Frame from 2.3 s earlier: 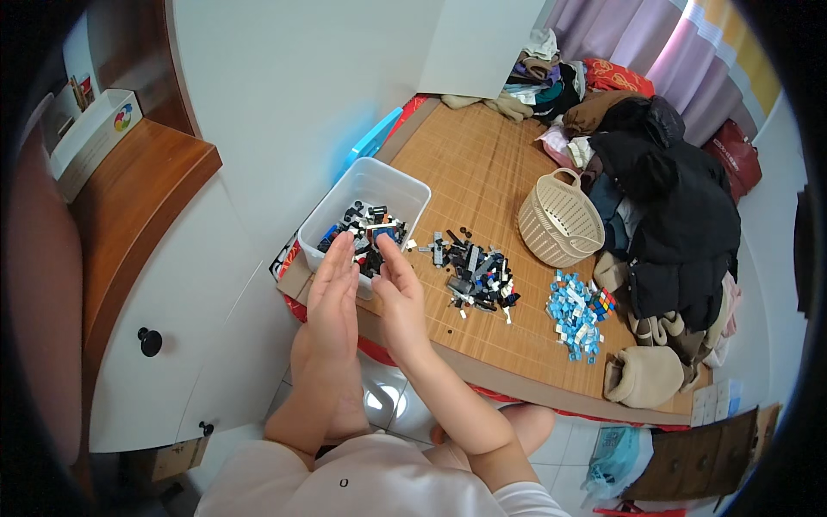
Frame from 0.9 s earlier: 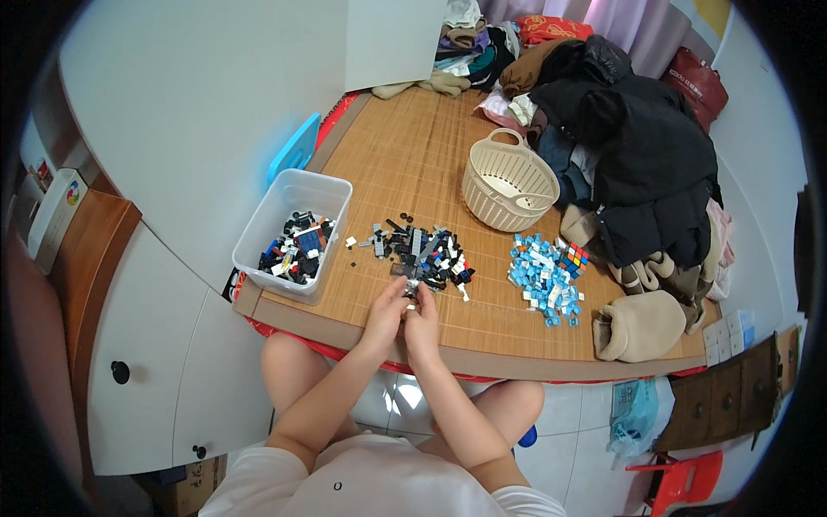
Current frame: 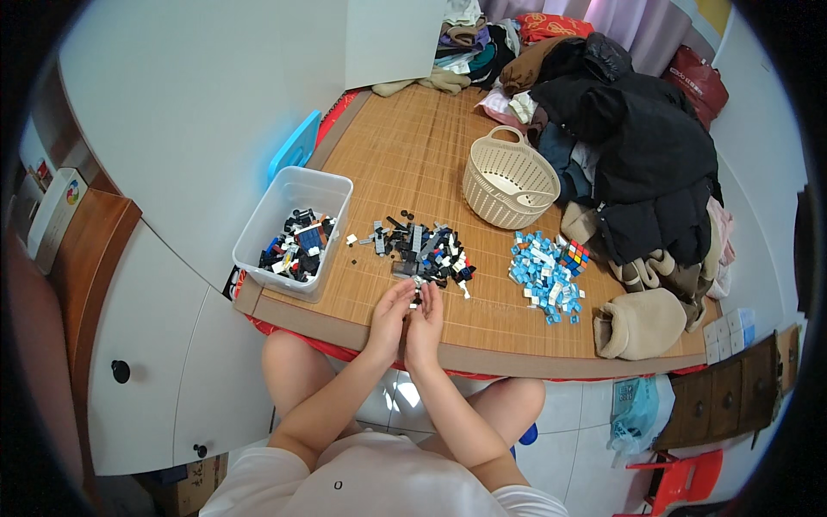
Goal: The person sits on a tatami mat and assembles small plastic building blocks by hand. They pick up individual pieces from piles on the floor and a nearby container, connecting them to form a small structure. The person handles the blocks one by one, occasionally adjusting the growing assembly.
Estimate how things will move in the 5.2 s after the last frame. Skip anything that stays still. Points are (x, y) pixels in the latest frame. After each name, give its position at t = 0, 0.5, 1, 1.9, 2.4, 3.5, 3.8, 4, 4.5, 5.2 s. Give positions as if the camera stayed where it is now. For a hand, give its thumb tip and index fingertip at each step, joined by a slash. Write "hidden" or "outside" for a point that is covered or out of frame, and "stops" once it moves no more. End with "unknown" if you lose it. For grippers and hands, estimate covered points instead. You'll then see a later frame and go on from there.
small bunch of black and white blocks: (416, 293) (419, 294) (420, 289) (290, 248) hidden hidden hidden hidden hidden hidden
left hand: (408, 299)/(412, 282) (413, 300)/(418, 283) (411, 295)/(417, 275) (273, 269)/(277, 240) (288, 277)/(292, 247) (378, 277)/(374, 251) (393, 303)/(397, 275) (402, 307)/(411, 280) (398, 309)/(400, 289) (416, 302)/(419, 285)
right hand: (414, 309)/(432, 282) (417, 306)/(425, 283) (416, 305)/(429, 274) (299, 271)/(300, 232) (321, 282)/(325, 243) (422, 310)/(434, 285) (414, 309)/(427, 282) (414, 308)/(427, 282) (417, 313)/(427, 287) (418, 306)/(428, 284)

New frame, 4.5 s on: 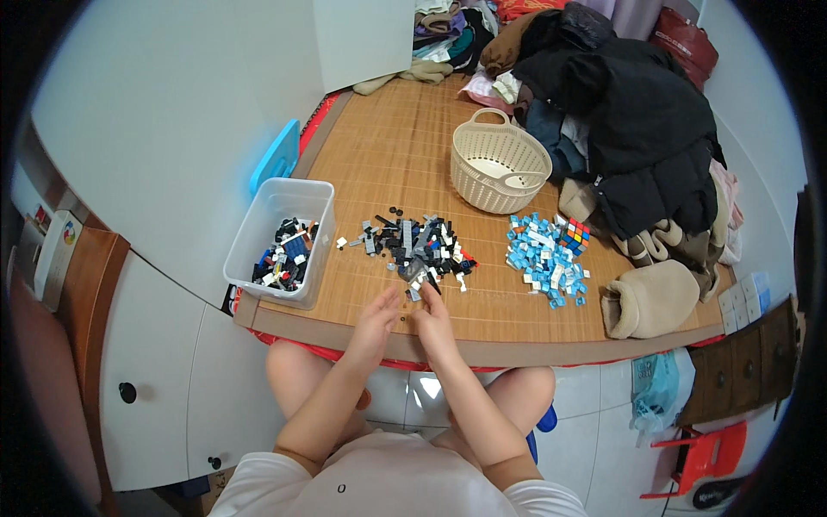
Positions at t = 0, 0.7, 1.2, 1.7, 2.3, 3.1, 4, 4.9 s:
small bunch of grey blocks: (415, 292) (417, 293) (422, 290) (411, 282) (314, 265) hidden hidden hidden
left hand: (393, 309)/(394, 288) (411, 299)/(413, 282) (414, 299)/(417, 281) (398, 299)/(404, 274) (299, 288)/(303, 257) unknown
right hand: (413, 311)/(422, 283) (413, 303)/(423, 280) (415, 310)/(422, 283) (408, 308)/(414, 275) (319, 294)/(319, 254) (293, 294)/(299, 248) (391, 303)/(403, 270) (428, 296)/(440, 269)

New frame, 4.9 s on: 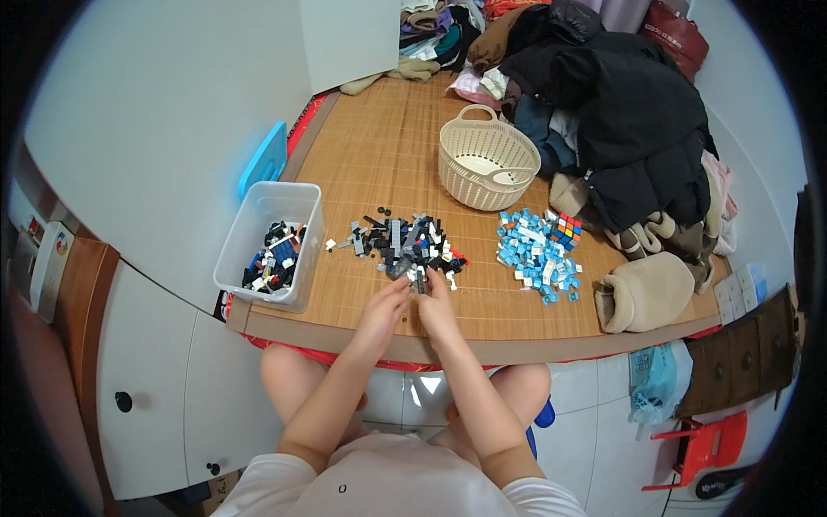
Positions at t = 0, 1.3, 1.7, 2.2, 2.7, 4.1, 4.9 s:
long black block: (421, 282) (417, 297) (419, 294) (417, 291) (365, 274) hidden hidden
left hand: (403, 292)/(405, 280) (409, 302)/(415, 287) (411, 302)/(416, 285) (406, 305)/(410, 284) (354, 300)/(357, 267) (312, 304)/(312, 269) (398, 298)/(400, 280)
right hand: (419, 296)/(430, 269) (409, 312)/(422, 285) (413, 314)/(425, 287) (410, 315)/(422, 284) (364, 307)/(374, 268) (334, 302)/(343, 263) (429, 307)/(440, 281)

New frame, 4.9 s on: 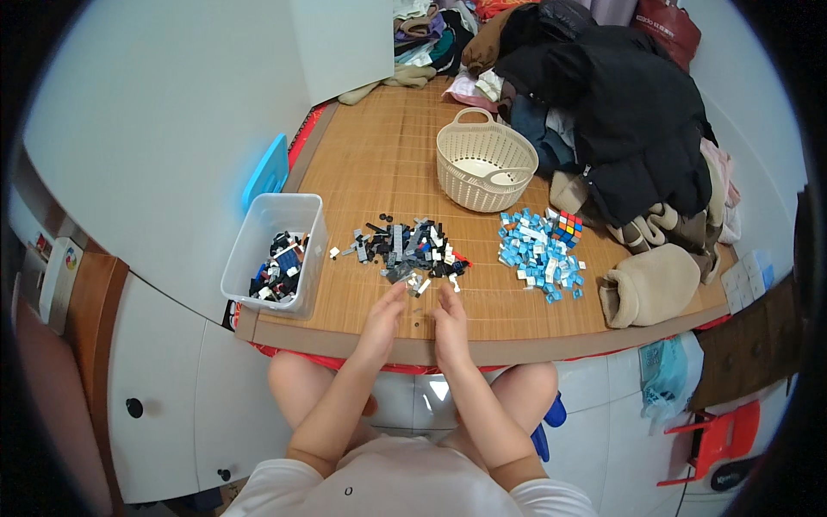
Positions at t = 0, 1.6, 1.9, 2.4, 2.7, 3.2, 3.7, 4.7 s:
small white block: (423, 287) (424, 297) (425, 298) (426, 298) (424, 297) (397, 283) (275, 252) hidden
left hand: (403, 302)/(404, 285) (413, 302)/(418, 287) (408, 308)/(410, 291) (413, 305)/(421, 290) (408, 306)/(416, 291) (375, 304)/(384, 279) (253, 284)/(263, 249) (321, 287)/(331, 263)
right hand: (434, 310)/(444, 284) (420, 316)/(433, 288) (422, 320)/(435, 291) (419, 313)/(427, 288) (419, 313)/(426, 288) (397, 306)/(402, 275) (282, 279)/(279, 241) (368, 292)/(367, 262)

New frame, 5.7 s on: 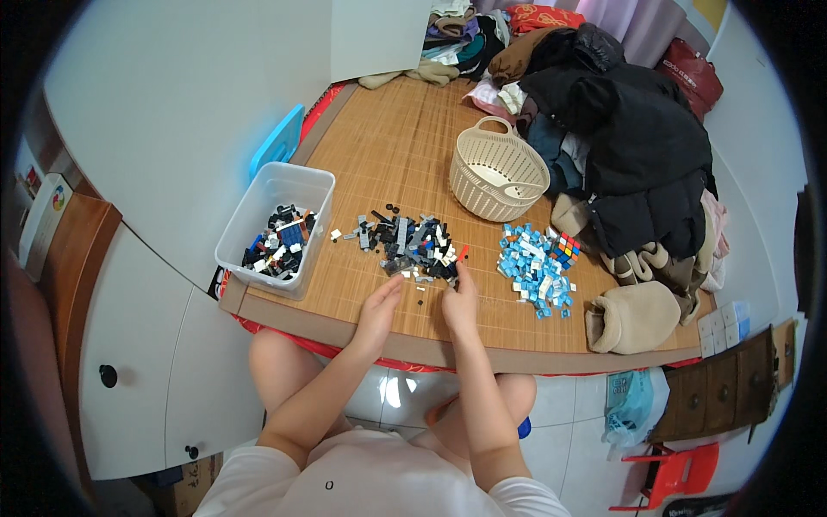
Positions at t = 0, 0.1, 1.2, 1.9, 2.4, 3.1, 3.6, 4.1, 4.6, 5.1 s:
small bunch of white blocks: hidden hidden (426, 304) (428, 303) (431, 304) (423, 299) (319, 250) hidden hidden hidden
left hand: (398, 292)/(403, 277) (399, 293)/(404, 277) (419, 314)/(424, 297) (419, 306)/(423, 296) (427, 311)/(430, 299) (410, 316)/(416, 296) (302, 287)/(311, 253) (241, 280)/(245, 251) (340, 293)/(346, 266) (393, 303)/(394, 287)
right hand: (450, 287)/(456, 263) (437, 295)/(444, 270) (422, 320)/(436, 291) (421, 318)/(438, 290) (424, 321)/(439, 292) (419, 320)/(433, 289) (325, 277)/(330, 238) (288, 273)/(288, 226) (379, 302)/(384, 268) (440, 316)/(455, 291)

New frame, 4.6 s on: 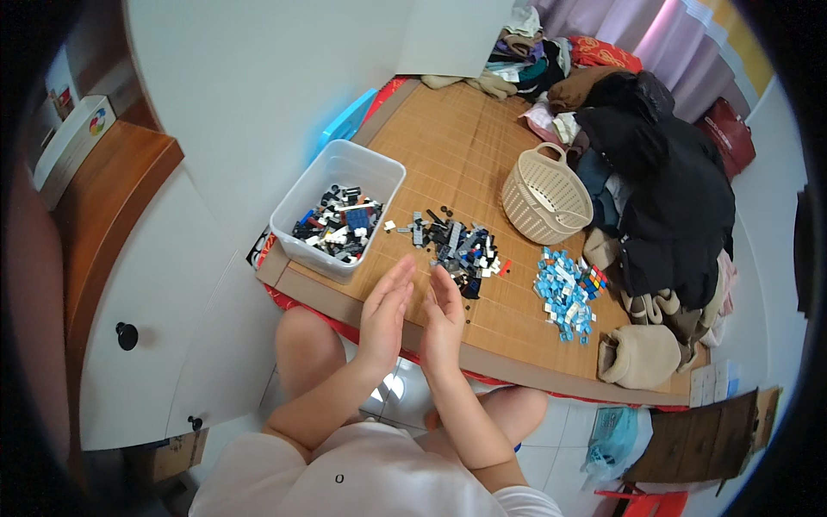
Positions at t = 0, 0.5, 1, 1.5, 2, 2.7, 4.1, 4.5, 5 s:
small bunch of grey and black blocks: hidden (450, 293) (455, 295) (456, 298) (461, 303) (460, 299) (348, 233) hidden hidden
left hand: (401, 285)/(406, 259) (438, 303)/(437, 288) (451, 304)/(448, 286) (453, 307)/(450, 289) (454, 309)/(453, 292) (457, 308)/(454, 290) (338, 261)/(342, 224) (322, 256)/(319, 220) (413, 285)/(417, 254)
right hand: (430, 300)/(438, 268) (475, 323)/(491, 301) (454, 313)/(468, 288) (448, 313)/(461, 291) (454, 313)/(470, 291) (452, 312)/(462, 290) (345, 263)/(355, 222) (359, 272)/(363, 226) (445, 323)/(458, 294)

